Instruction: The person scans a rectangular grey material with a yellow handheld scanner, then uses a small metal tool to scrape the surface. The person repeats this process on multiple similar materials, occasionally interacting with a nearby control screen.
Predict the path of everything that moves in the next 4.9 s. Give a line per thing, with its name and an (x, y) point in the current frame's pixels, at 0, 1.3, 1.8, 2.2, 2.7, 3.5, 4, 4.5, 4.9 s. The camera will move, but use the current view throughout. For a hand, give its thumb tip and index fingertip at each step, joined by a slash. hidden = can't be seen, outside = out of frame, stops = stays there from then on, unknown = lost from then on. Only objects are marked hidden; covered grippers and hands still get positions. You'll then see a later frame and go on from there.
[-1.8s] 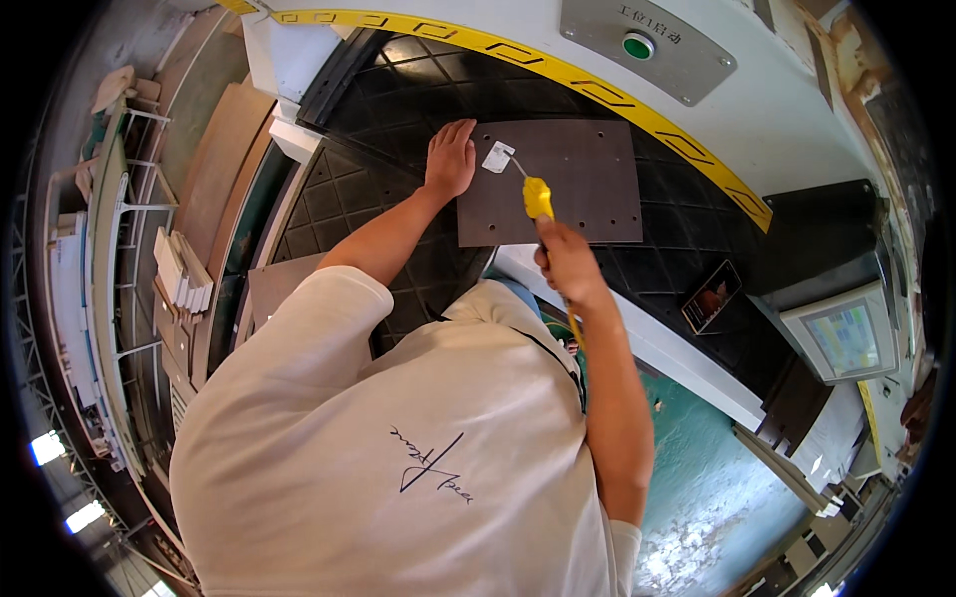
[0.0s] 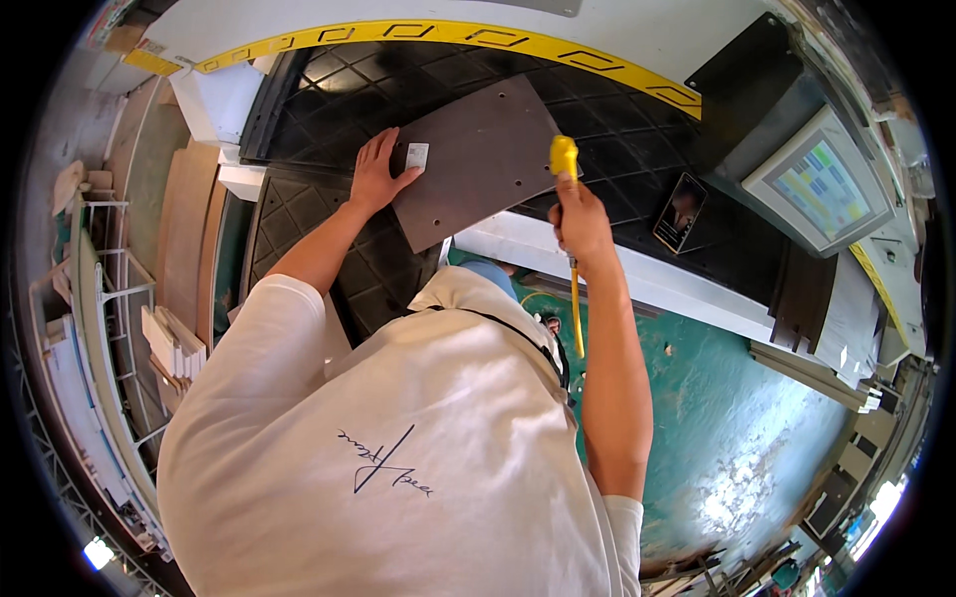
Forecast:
grey rectangular panel with white label: (475, 160) (423, 116) (420, 76) (422, 72) (419, 74) (418, 76) (418, 74) (415, 73) (412, 68)
yellow air gun with metal nozzle: (563, 157) (545, 224) (552, 235) (547, 214) (496, 155) (533, 103) (539, 115) (564, 259) (549, 265)
left hand: (418, 169)/(396, 127) (417, 154)/(419, 183) (425, 88)/(424, 97) (434, 83)/(424, 92) (437, 98)/(393, 92) (441, 98)/(407, 101) (441, 96)/(407, 100) (437, 95)/(406, 98) (415, 96)/(417, 148)
right hand: (554, 175)/(545, 203) (545, 256)/(533, 238) (550, 267)/(542, 252) (544, 252)/(537, 234) (485, 249)/(477, 186) (491, 195)/(522, 119) (505, 201)/(523, 139) (551, 310)/(540, 276) (551, 301)/(533, 280)

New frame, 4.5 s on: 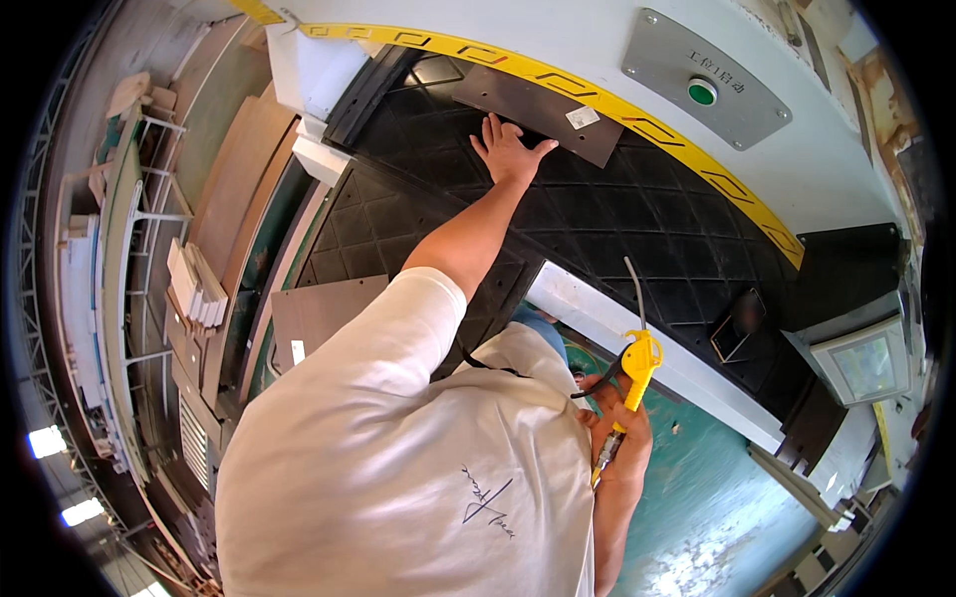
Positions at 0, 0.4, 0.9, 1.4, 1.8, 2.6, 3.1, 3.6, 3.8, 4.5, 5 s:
yellow air gun with metal nozzle: (641, 360) (623, 356) (628, 356) (623, 364) (624, 371) (657, 418) (630, 455) (628, 457) (625, 459) (632, 443) (672, 481)
left hand: (552, 140)/(520, 133) (566, 166)/(554, 222) (664, 214)/(629, 300) (678, 237)/(638, 319) (700, 251)/(652, 337) (664, 191)/(641, 269) (652, 194)/(631, 264) (642, 191)/(626, 263) (640, 189)/(629, 260) (622, 171)/(616, 222) (554, 184)/(538, 151)
right hand: (618, 404)/(612, 366) (617, 393)/(602, 363) (617, 397)/(606, 361) (609, 403)/(599, 369) (609, 407)/(597, 374) (626, 464)/(626, 416) (588, 501)/(606, 453) (583, 503)/(603, 458) (581, 506)/(600, 461) (601, 491)/(607, 453) (634, 509)/(649, 495)

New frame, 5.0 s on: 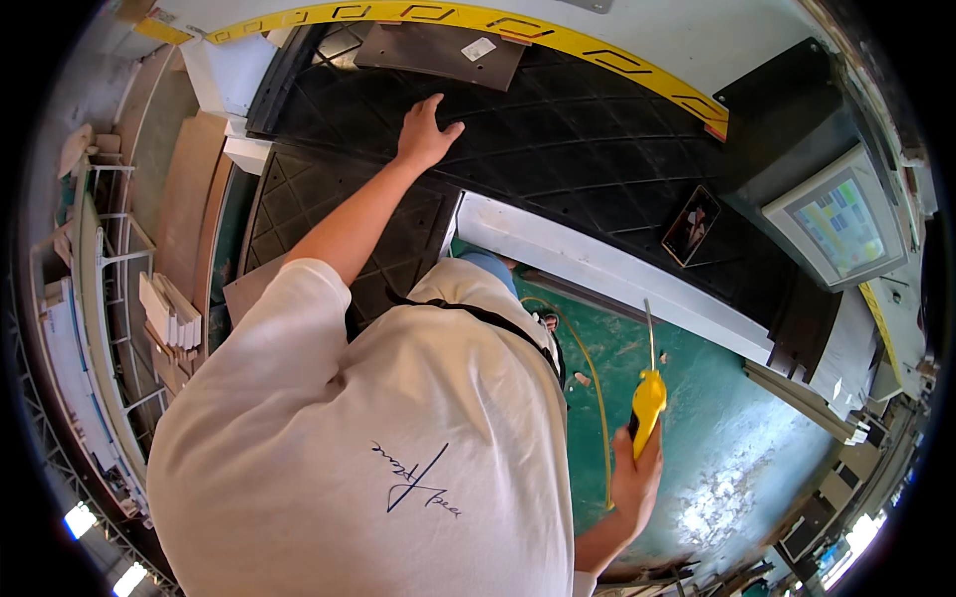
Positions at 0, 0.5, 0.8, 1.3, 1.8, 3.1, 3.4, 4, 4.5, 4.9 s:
grey rectangular panel with white label: (441, 52) (437, 53) (438, 53) (439, 53) hidden (477, 178) (475, 179) (475, 178) (538, 201) (766, 377)
yellow air gun with metal nozzle: (648, 400) (649, 466) (632, 457) (647, 500) (692, 474) (560, 185) (578, 180) (539, 265) (533, 255) (692, 415)
left hand: (460, 120)/(440, 94) (459, 103)/(442, 65) (467, 120)/(453, 66) (456, 139)/(454, 68) unknown
right hand: (610, 437)/(627, 419) (623, 484)/(629, 469) (606, 467)/(604, 459) (621, 509)/(631, 504) (660, 474)/(660, 480) (567, 204)/(554, 232) (576, 197)/(565, 227) (525, 285)/(525, 274) (509, 269)/(516, 260) (672, 396)/(676, 391)

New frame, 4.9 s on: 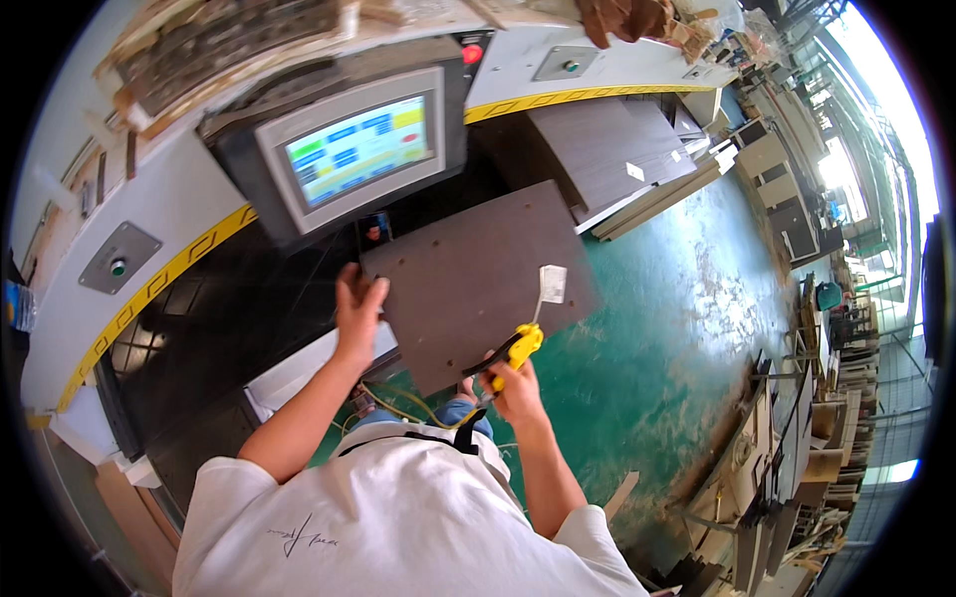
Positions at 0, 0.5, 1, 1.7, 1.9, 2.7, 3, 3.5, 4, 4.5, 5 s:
grey rectangular panel with white label: (478, 281) (570, 161) (589, 163) (579, 151) (584, 146) hidden hidden hidden hidden hidden hidden
yellow air gun with metal nozzle: (523, 345) (583, 253) (684, 302) (633, 320) (627, 320) (464, 337) (347, 417) (297, 483) (291, 413) (263, 444) (318, 395)
grey rectangular panel with white label: (242, 544) (242, 544) (242, 544) (242, 544) (242, 544) (242, 544) (242, 544) (251, 513) (247, 441) (257, 415) (268, 399)
left hand: (382, 282)/(360, 263) (522, 167)/(513, 169) (540, 162)/(538, 173) (539, 152)/(519, 153) (546, 148)/(512, 142) (554, 487)/(493, 369) (252, 543)/(237, 554) (241, 534)/(231, 547) (258, 469)/(229, 476) (273, 456)/(244, 455) (245, 441)/(224, 431)
right hand: (489, 354)/(489, 348) (574, 267)/(564, 260) (687, 315)/(661, 305) (640, 336)/(610, 327) (634, 337)/(604, 331) (504, 354)/(474, 356) (363, 416)/(358, 429) (302, 484)/(323, 481) (293, 417)/(295, 401) (271, 448)/(272, 431) (334, 436)/(326, 401)

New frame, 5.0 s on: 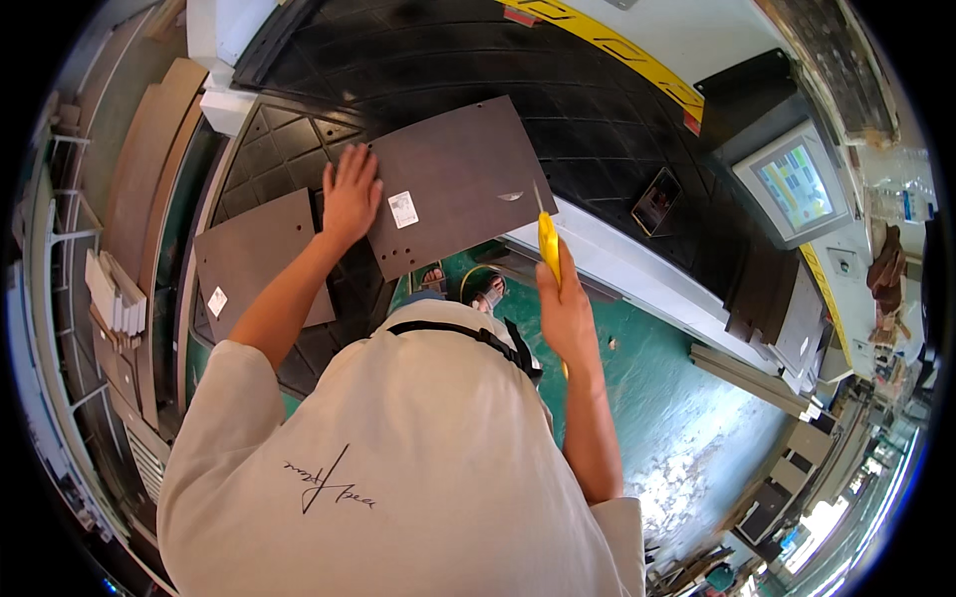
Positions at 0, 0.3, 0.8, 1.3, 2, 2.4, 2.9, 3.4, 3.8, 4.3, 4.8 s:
yellow air gun with metal nozzle: (548, 239) (589, 302) (555, 349) (542, 214) (549, 247) (561, 332) (559, 249) (268, 242) (240, 287) (260, 337) (266, 357)
grey rectangular panel with white label: (456, 182) (450, 176) (476, 165) (423, 101) (430, 104) (464, 179) (442, 158) stops
small metal scraper blade: hidden hidden hidden hidden hidden hidden hidden hidden hidden (544, 104) (516, 112)
left hand: (376, 184)/(370, 156) (434, 258)/(440, 210) (414, 227)/(438, 174) (380, 104)/(380, 73) (388, 115)/(389, 87) (446, 253)/(471, 201) (464, 230)/(462, 185) (332, 248)/(342, 236) (281, 282)/(284, 277) (295, 329)/(304, 354) (299, 350)/(300, 378)
right hand: (524, 282)/(540, 248) (568, 333)/(569, 313) (573, 347)/(549, 321) (531, 236)/(513, 214) (551, 254)/(532, 271) (578, 338)/(559, 356) (542, 267)/(542, 241) (563, 124)/(557, 125) outside (545, 104)/(540, 111) (521, 118)/(522, 114)

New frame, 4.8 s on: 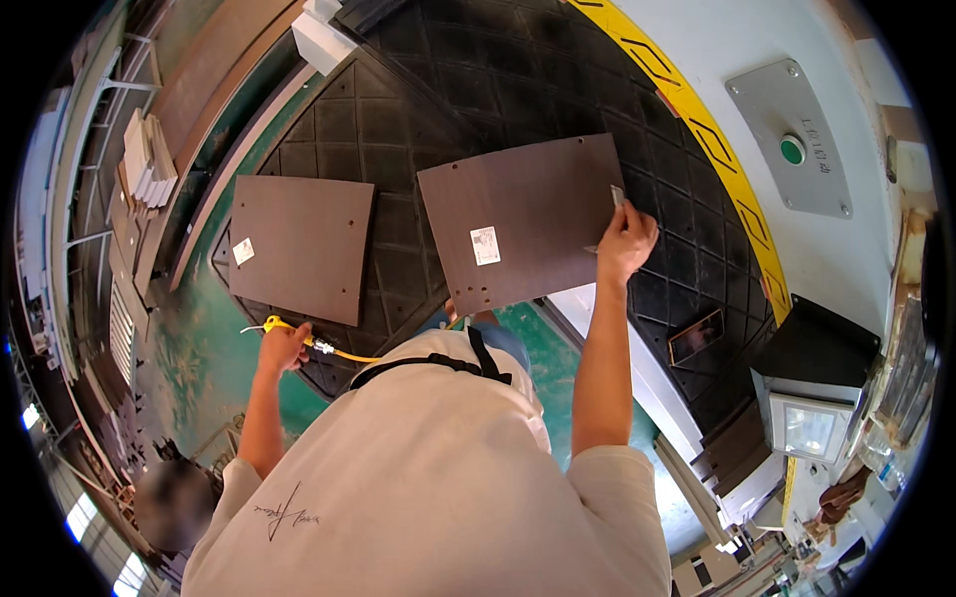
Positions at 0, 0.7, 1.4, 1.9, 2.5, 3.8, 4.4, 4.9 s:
yellow air gun with metal nozzle: (276, 325) (273, 328) (259, 338) (257, 345) (257, 351) (293, 355) stops
small metal scraper blade: (617, 196) (618, 157) (512, 153) (428, 209) (460, 305) (595, 245) (636, 218) (557, 271)
left hand: (311, 325)/(302, 351) (323, 310)/(319, 328) (335, 313)/(330, 327) (341, 311)/(335, 321) (345, 311)/(340, 318) (463, 286)/(460, 237) (450, 249)/(449, 216) (460, 220)/(453, 169)
right hand: (619, 205)/(622, 201) (622, 166)/(624, 162) (506, 164)/(503, 164) (446, 208)/(439, 202) (480, 296)/(478, 296) (608, 239)/(612, 240) (635, 229)/(639, 229) (552, 280)/(549, 279)

